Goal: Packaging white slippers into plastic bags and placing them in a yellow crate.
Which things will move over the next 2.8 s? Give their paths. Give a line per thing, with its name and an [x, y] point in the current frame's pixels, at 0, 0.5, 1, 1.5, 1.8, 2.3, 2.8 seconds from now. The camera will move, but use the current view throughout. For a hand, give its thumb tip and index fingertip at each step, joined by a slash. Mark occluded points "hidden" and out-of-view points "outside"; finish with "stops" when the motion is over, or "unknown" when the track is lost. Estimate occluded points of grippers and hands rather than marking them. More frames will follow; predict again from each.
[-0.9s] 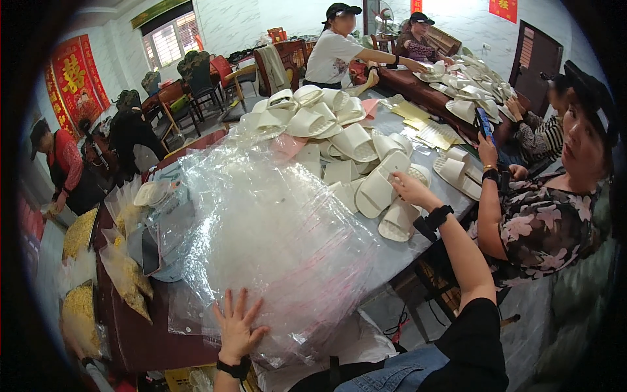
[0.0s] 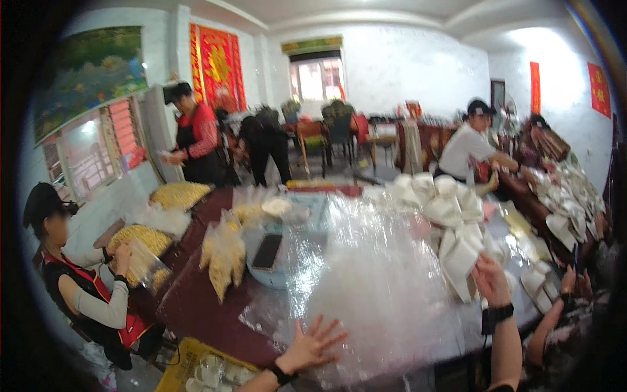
pair of white slippers: [462, 257] [397, 294] [396, 306] [438, 284] [444, 313] [451, 322] [455, 340]
clear plastic bag: [377, 289] [377, 289] [377, 289] [353, 310] [358, 316] stops
left hand: [339, 357]/[345, 334] [335, 359]/[339, 334] [332, 361]/[332, 341] [328, 361]/[332, 339] [350, 370]/[359, 340] [349, 381]/[358, 354] [345, 361]/[349, 350]
right hand: [479, 262]/[475, 250] [419, 300]/[411, 277] [403, 316]/[395, 308] [441, 299]/[439, 286] [451, 325]/[448, 309] [455, 337]/[455, 319] [460, 358]/[462, 339]

